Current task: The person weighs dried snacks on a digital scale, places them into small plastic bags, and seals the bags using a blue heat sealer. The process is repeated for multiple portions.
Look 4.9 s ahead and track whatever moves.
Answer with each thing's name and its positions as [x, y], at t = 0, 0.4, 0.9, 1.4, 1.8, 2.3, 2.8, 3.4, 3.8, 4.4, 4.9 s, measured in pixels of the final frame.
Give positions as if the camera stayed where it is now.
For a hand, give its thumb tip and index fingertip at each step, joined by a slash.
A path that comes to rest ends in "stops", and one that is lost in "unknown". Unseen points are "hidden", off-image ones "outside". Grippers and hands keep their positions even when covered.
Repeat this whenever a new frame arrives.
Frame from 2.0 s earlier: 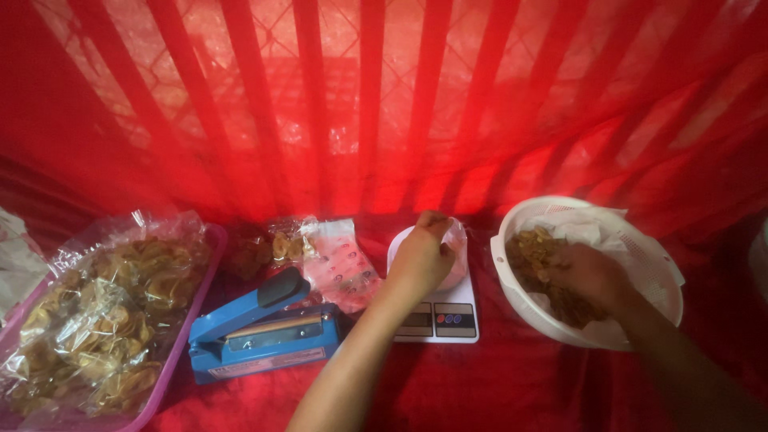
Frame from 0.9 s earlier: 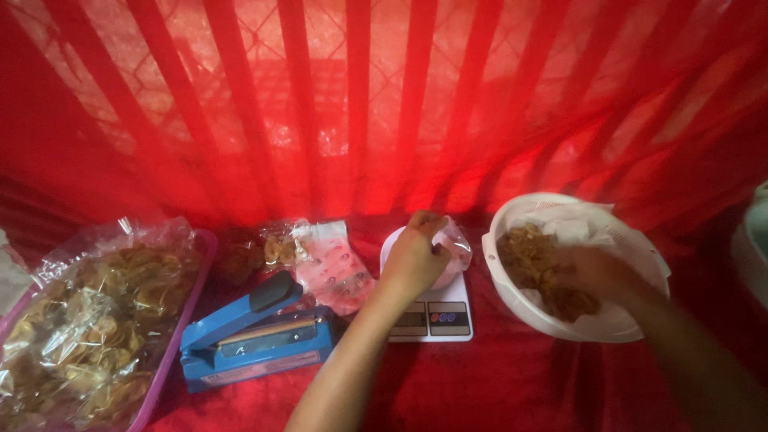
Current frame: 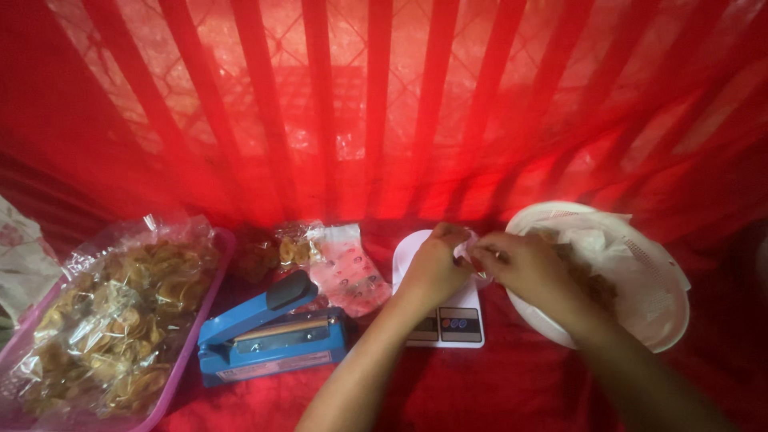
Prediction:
left hand: [466, 259]/[472, 231] [454, 251]/[459, 225] [448, 257]/[456, 232] [458, 262]/[466, 235] [452, 256]/[459, 226] [450, 258]/[459, 230] [467, 258]/[466, 232] [449, 251]/[457, 229] [455, 253]/[462, 231] [454, 252]/[457, 229] [456, 260]/[465, 234]
right hand: [478, 254]/[472, 248] [575, 254]/[572, 252] [572, 270]/[568, 260] [473, 254]/[469, 250] [569, 247]/[566, 241] [574, 265]/[574, 263] [468, 248]/[464, 247] [563, 296]/[559, 294] [558, 260]/[551, 259] [557, 267]/[557, 264] [521, 237]/[517, 234]

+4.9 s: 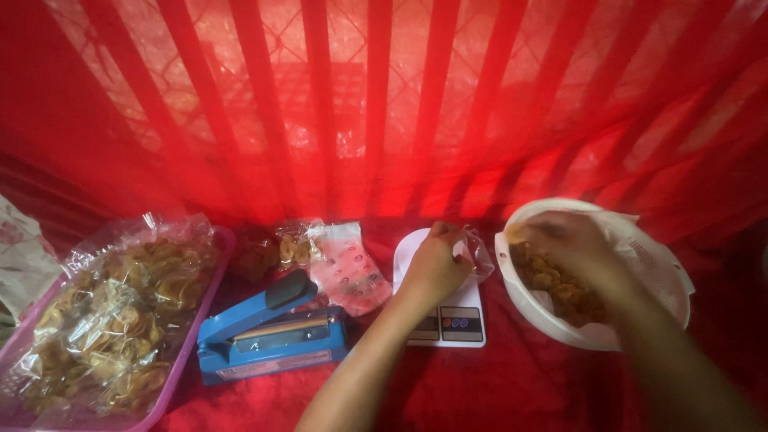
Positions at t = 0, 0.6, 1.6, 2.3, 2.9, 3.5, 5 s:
right hand: [524, 237]/[520, 233] [543, 263]/[543, 263] [549, 255]/[553, 251] [567, 290]/[566, 285] [461, 246]/[457, 237] [568, 273]/[560, 271] [550, 254]/[548, 249]

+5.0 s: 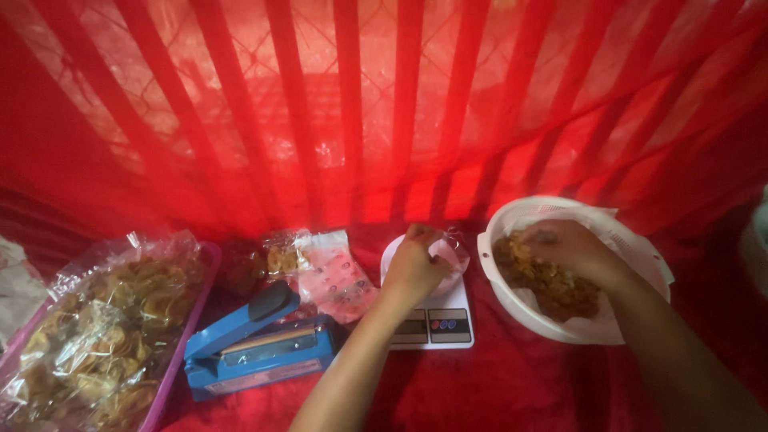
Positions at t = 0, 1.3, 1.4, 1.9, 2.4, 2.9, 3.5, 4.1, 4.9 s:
left hand: [446, 267]/[446, 234] [447, 263]/[447, 233] [446, 263]/[446, 233] [443, 260]/[448, 230] [445, 261]/[449, 232] [450, 265]/[449, 234] [453, 273]/[450, 241] [447, 264]/[440, 233] [464, 270]/[457, 241]
right hand: [527, 251]/[526, 247] [542, 288]/[546, 285] [541, 288]/[545, 284] [541, 261]/[542, 255] [510, 283]/[509, 276] [526, 263]/[519, 257] [527, 241]/[528, 229] [508, 238]/[508, 238] [489, 239]/[498, 243]

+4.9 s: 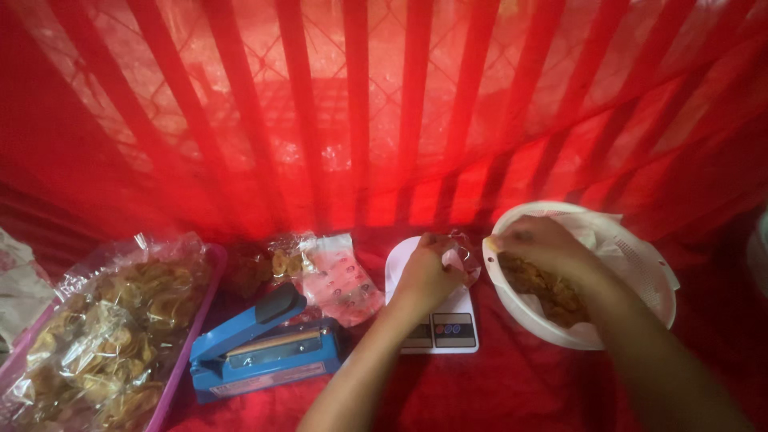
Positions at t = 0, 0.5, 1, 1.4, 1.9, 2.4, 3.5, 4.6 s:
golden dried snack chip: hidden hidden [503, 239] [455, 262] hidden hidden hidden hidden
left hand: [468, 275]/[462, 246] [455, 271]/[451, 240] [464, 276]/[458, 249] [454, 271]/[453, 242] [453, 271]/[454, 245] [465, 276]/[460, 250] [452, 273]/[452, 240] [455, 274]/[454, 242]
right hand: [493, 244]/[502, 249] [498, 250]/[506, 249] [504, 241]/[512, 246] [466, 243]/[478, 246] [526, 266]/[531, 269] [518, 241]/[515, 239] [565, 268]/[559, 269] [556, 246]/[550, 241]

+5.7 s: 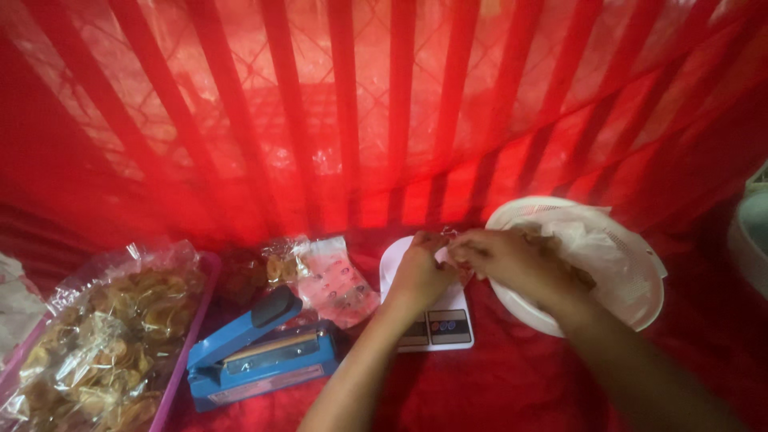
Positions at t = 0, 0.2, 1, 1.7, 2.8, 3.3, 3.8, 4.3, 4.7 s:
small clear plastic bag: [455, 257] [447, 253] [454, 252] [439, 246] [443, 250] [455, 252] [443, 252] [452, 251] [444, 248]
golden dried snack chip: hidden hidden hidden hidden hidden hidden hidden [474, 232] [445, 253]
left hand: [460, 271]/[452, 238] [448, 270]/[446, 239] [444, 265]/[447, 235] [436, 258]/[436, 232] [439, 262]/[435, 231] [452, 269]/[449, 235] [442, 260]/[442, 229] [459, 266]/[447, 236] [438, 257]/[441, 229]
right hand: [460, 249]/[453, 249] [491, 244]/[487, 241] [519, 243]/[518, 240] [543, 268]/[542, 260] [544, 243]/[536, 246] [471, 239]/[463, 231] [530, 245]/[534, 241] [479, 243]/[485, 236] [524, 215]/[524, 212]

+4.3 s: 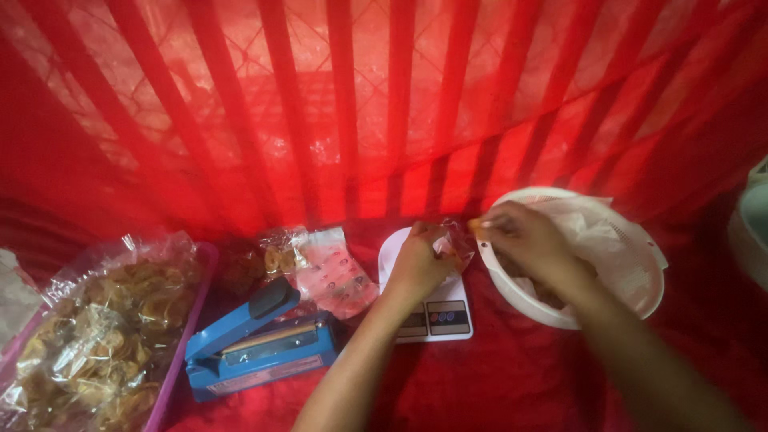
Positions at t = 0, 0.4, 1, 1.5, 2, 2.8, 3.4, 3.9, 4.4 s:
small clear plastic bag: [454, 245] [446, 242] [450, 244] [449, 245] [448, 244] [451, 245] [453, 248] [444, 247] [442, 271]
golden dried snack chip: [476, 226] [447, 246] [449, 249] [448, 249] [447, 249] [450, 252] [452, 256] hidden hidden
left hand: [461, 260]/[449, 230] [439, 251]/[443, 223] [443, 251]/[444, 224] [440, 252]/[442, 226] [440, 254]/[443, 224] [456, 256]/[448, 227] [454, 257]/[452, 229] [452, 252]/[444, 232] [434, 260]/[434, 260]
right hand: [481, 237]/[487, 230] [527, 210]/[526, 206] [545, 243]/[545, 243] [538, 264]/[534, 260] [555, 248]/[551, 245] [527, 261]/[528, 260] [528, 247]/[526, 248] [453, 257]/[445, 244] [459, 252]/[451, 248]

